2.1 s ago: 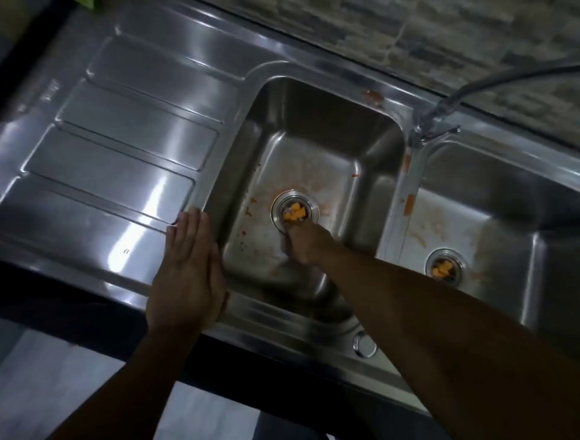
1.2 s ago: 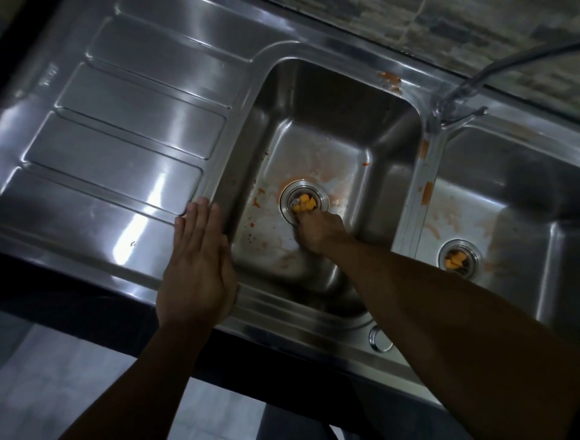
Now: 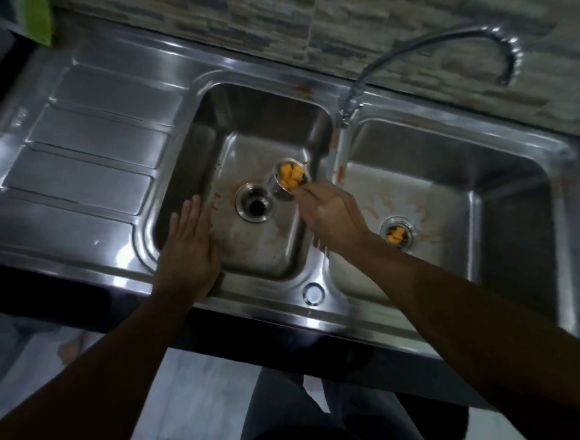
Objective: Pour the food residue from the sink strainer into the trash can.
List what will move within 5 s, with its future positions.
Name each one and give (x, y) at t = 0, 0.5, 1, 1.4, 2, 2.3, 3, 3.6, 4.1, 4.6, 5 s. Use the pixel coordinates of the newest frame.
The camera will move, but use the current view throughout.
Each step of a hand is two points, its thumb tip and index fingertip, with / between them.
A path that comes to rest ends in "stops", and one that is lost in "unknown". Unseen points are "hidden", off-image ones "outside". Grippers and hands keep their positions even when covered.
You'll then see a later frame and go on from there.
metal sink strainer basket: (291, 176) (391, 228) (372, 245) (370, 250) stops
metal sink strainer basket: (397, 234) (397, 234) (397, 234) (397, 234) (397, 234) (397, 233) (410, 251) (416, 261) stops
thin red paintbrush: hidden outside outside outside outside outside outside outside outside outside (557, 241)
left hand: (213, 234)/(205, 206) (354, 219)/(350, 189) (349, 216)/(345, 187) (349, 215)/(345, 187) (347, 214)/(343, 188) (347, 214)/(343, 188) (349, 214)/(344, 189) (368, 234)/(356, 201) (462, 319)/(448, 288) (451, 316)/(439, 289) (452, 318)/(446, 287)
right hand: (307, 200)/(301, 192) (407, 248)/(399, 244) (374, 258)/(375, 255) (383, 250)/(384, 249) (386, 252)/(389, 247) (387, 254)/(391, 249) (416, 263)/(419, 254) (449, 265)/(447, 262) outside outside (573, 259)/(570, 232)

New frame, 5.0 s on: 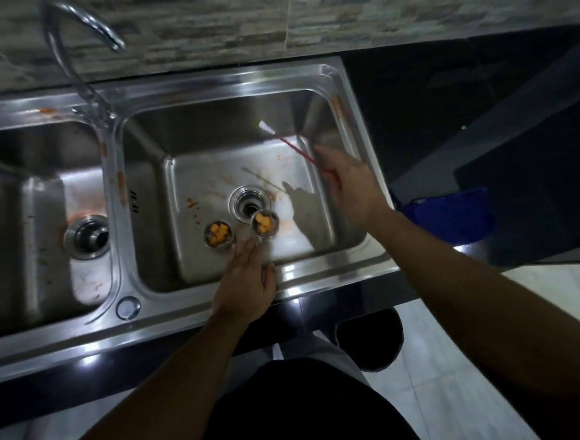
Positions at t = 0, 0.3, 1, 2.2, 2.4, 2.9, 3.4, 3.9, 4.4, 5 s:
metal sink strainer basket: (218, 234) (218, 234) (219, 234) (315, 236) (406, 285) (462, 353) (401, 335) (385, 328) (380, 326) (378, 330)
thin red paintbrush: (314, 161) (294, 223) (292, 262) (388, 296) (475, 354) (499, 438) (433, 383) (397, 370) (398, 379) (400, 376)
left hand: (269, 266)/(262, 240) (232, 254)/(220, 230) (227, 251)/(205, 218) (325, 265)/(316, 222) (415, 320)/(411, 269) (469, 386)/(473, 334) (401, 355)/(408, 325) (385, 342)/(391, 317) (380, 341)/(386, 319) (378, 345)/(383, 322)
right hand: (329, 172)/(315, 150) (274, 228)/(277, 206) (282, 250)/(273, 227) (377, 267)/(376, 250) (471, 330)/(474, 315) (503, 422)/(503, 406) (431, 377)/(437, 364) (396, 360)/(397, 348) (399, 364)/(401, 354) (400, 362)/(400, 352)

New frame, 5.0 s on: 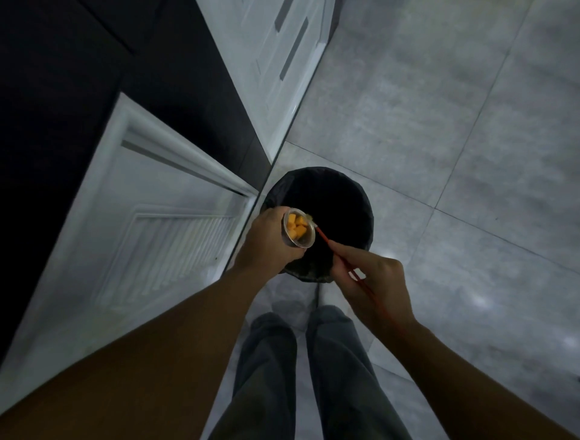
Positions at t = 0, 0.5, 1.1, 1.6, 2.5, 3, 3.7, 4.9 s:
metal sink strainer basket: (298, 228) (302, 224) (302, 228) (304, 228) (300, 228) (298, 232) (303, 237) (295, 251)
thin red paintbrush: (353, 274) (362, 274) (361, 270) (360, 271) (366, 280) (373, 277) (359, 286) (486, 310)
left hand: (310, 249)/(294, 212) (312, 244)/(299, 208) (311, 247)/(297, 211) (312, 247)/(300, 210) (305, 249)/(295, 210) (301, 254)/(297, 217) (308, 260)/(302, 222) (325, 310)/(280, 213)
right hand: (335, 257)/(329, 238) (343, 253)/(335, 234) (339, 252)/(327, 235) (334, 250)/(322, 237) (336, 260)/(325, 248) (343, 256)/(333, 242) (328, 266)/(318, 262) (445, 266)/(407, 236)

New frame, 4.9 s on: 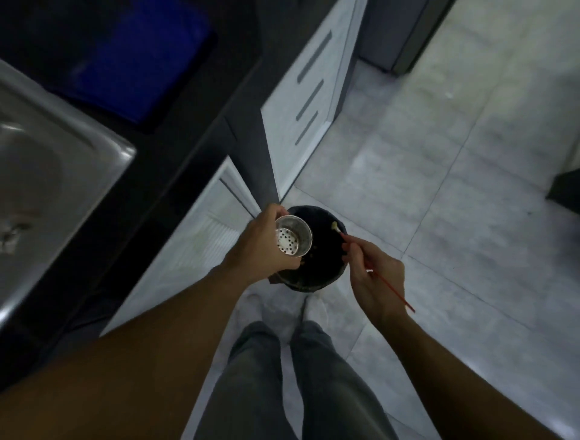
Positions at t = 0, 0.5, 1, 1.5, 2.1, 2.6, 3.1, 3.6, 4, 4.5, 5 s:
metal sink strainer basket: (292, 236) (44, 188) outside (16, 312) (5, 314) outside outside outside hidden hidden hidden
metal sink strainer basket: (7, 241) (7, 241) (7, 241) (7, 241) (3, 251) outside outside (255, 179) (303, 241) (300, 245) (294, 248)
thin red paintbrush: (372, 268) (219, 203) outside (9, 234) (7, 236) (8, 238) (56, 230) (356, 248) (372, 271) (328, 287) (326, 277)
left hand: (302, 263)/(288, 215) (67, 244)/(6, 143) outside (21, 322)/outside (32, 263)/outside (20, 256)/outside outside (278, 221)/(252, 156) (306, 268)/(301, 227) (303, 265)/(299, 236) (296, 264)/(293, 238)
right hand: (355, 244)/(344, 234) (172, 169)/(140, 139) outside outside outside outside (22, 202)/(11, 174) (345, 236)/(340, 217) (360, 256)/(362, 232) (314, 273)/(310, 259) (313, 262)/(309, 250)

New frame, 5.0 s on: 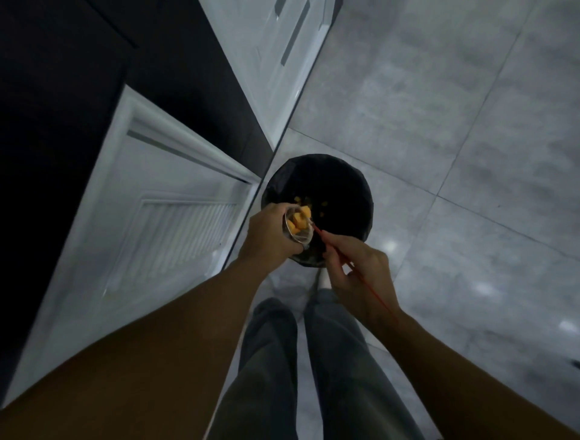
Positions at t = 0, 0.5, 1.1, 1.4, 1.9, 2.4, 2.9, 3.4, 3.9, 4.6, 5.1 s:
metal sink strainer basket: (298, 225) (298, 222) (298, 227) (297, 228) (303, 227) (304, 224) (304, 224) (300, 225) (299, 226) (295, 228) (229, 260)
thin red paintbrush: (353, 271) (349, 268) (350, 285) (371, 281) (369, 276) (363, 269) (356, 268) (363, 271) (375, 268) (391, 267) outside
left hand: (305, 246)/(295, 208) (303, 244)/(293, 208) (302, 251)/(293, 211) (302, 250)/(294, 211) (308, 250)/(299, 210) (310, 248)/(299, 206) (309, 248)/(299, 206) (305, 248)/(294, 210) (304, 250)/(293, 210) (307, 253)/(286, 201) (278, 322)/(194, 191)
right hand: (331, 249)/(323, 232) (324, 247)/(314, 233) (320, 261)/(309, 247) (343, 256)/(336, 240) (343, 254)/(336, 236) (337, 247)/(329, 232) (328, 249)/(316, 238) (332, 250)/(324, 237) (344, 244)/(335, 232) (369, 243)/(358, 229) (420, 299)/(380, 252)

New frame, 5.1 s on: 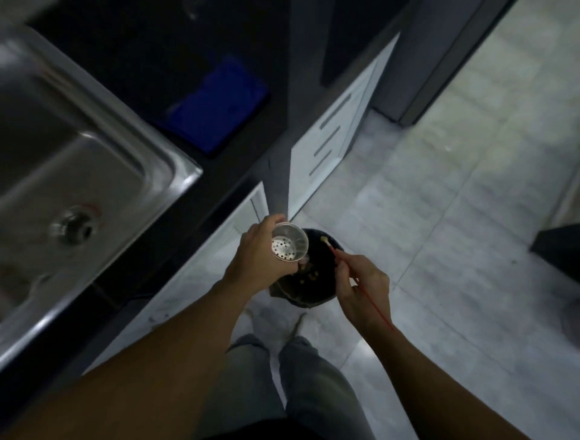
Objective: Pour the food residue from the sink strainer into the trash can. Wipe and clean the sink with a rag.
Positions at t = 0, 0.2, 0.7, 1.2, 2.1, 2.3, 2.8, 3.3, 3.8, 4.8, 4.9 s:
metal sink strainer basket: (288, 242) (221, 215) (29, 212) (86, 234) (95, 240) stops
thin red paintbrush: (359, 284) (330, 258) (110, 223) (99, 214) (97, 204) (71, 166) (130, 77) (118, 65) (102, 53) stops
left hand: (299, 266)/(285, 218) (247, 238)/(220, 191) (59, 234)/(6, 189) (99, 246)/(77, 218) (67, 238)/(62, 224) (77, 239)/(84, 232) (108, 211)/(112, 200) (115, 212)/(113, 201) (123, 162)/(121, 148) (183, 136)/(185, 128) (168, 139)/(171, 130)
right hand: (343, 261)/(335, 249) (315, 237)/(307, 222) (91, 205)/(79, 187) (83, 202)/(91, 190) (89, 198)/(84, 184) (55, 155)/(55, 142) (137, 79)/(100, 54) (128, 65)/(98, 42) (176, 77)/(154, 54) (205, 136)/(179, 89) (208, 141)/(168, 104)

